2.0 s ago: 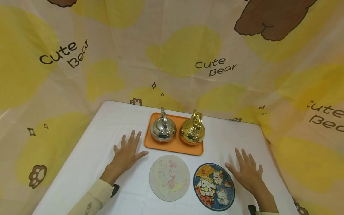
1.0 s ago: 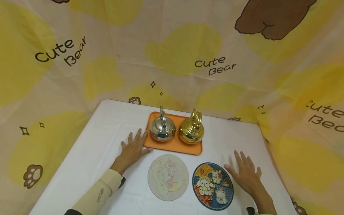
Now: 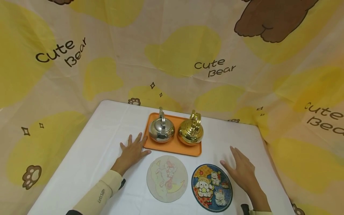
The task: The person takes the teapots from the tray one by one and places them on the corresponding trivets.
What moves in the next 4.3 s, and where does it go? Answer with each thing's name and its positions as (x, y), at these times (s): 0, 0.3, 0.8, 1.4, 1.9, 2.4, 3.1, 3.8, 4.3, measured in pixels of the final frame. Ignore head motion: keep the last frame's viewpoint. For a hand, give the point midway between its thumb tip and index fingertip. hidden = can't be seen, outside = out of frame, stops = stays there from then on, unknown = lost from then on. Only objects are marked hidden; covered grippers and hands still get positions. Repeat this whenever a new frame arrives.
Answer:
right hand: (224, 155) (221, 150) (211, 145) (200, 145) (189, 143) (181, 140) (173, 136) (167, 133) (162, 128)

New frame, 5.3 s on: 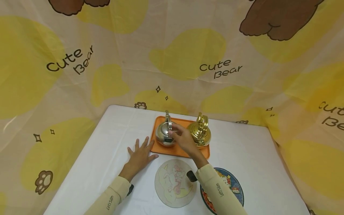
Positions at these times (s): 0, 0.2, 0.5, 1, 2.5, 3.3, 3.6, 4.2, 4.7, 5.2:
silver teapot: (168, 133) (168, 133) (168, 133) (167, 134) (168, 134) (169, 136) (170, 137) (171, 141) (172, 147) (175, 151)
right hand: (166, 129) (166, 128) (166, 127) (166, 129) (169, 128) (171, 131) (172, 132) (175, 136) (176, 142) (179, 147)

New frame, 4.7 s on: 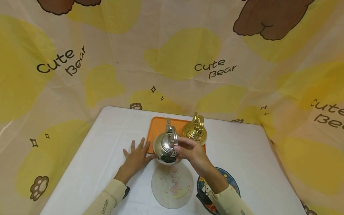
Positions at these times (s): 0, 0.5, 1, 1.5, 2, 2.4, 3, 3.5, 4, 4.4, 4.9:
silver teapot: (168, 148) (171, 151) (173, 156) (174, 163) (175, 171) (175, 175) (175, 177) stops
right hand: (172, 143) (175, 148) (178, 153) (179, 160) (178, 169) (177, 174) (176, 176) (176, 177) (175, 180) (178, 176) (191, 162)

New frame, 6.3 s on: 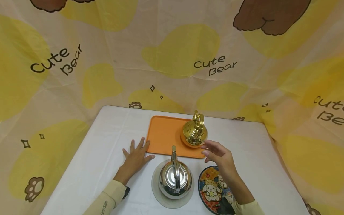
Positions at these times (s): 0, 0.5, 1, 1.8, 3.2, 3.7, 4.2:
right hand: (202, 147) (203, 143) (203, 140) (203, 135) (196, 129) stops

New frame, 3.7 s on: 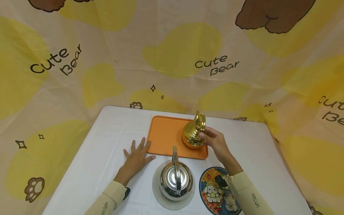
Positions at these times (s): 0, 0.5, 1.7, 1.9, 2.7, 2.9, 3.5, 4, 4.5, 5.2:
gold teapot: (196, 133) (196, 135) (198, 138) (199, 138) (204, 142) (205, 143) (210, 147) (211, 152) (212, 156) (218, 165)
right hand: (198, 130) (198, 132) (201, 134) (202, 134) (208, 139) (210, 141) (215, 147) (217, 152) (218, 157) (226, 167)

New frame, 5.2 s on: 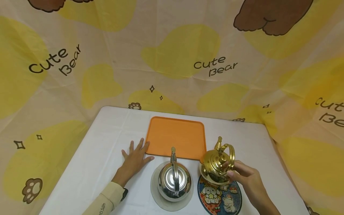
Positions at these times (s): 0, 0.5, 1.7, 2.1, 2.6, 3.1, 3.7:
gold teapot: (217, 166) (220, 174) (224, 185) (224, 187) (225, 188) stops
right hand: (224, 168) (228, 176) (232, 191) (232, 193) (233, 198) (235, 199) (246, 180)

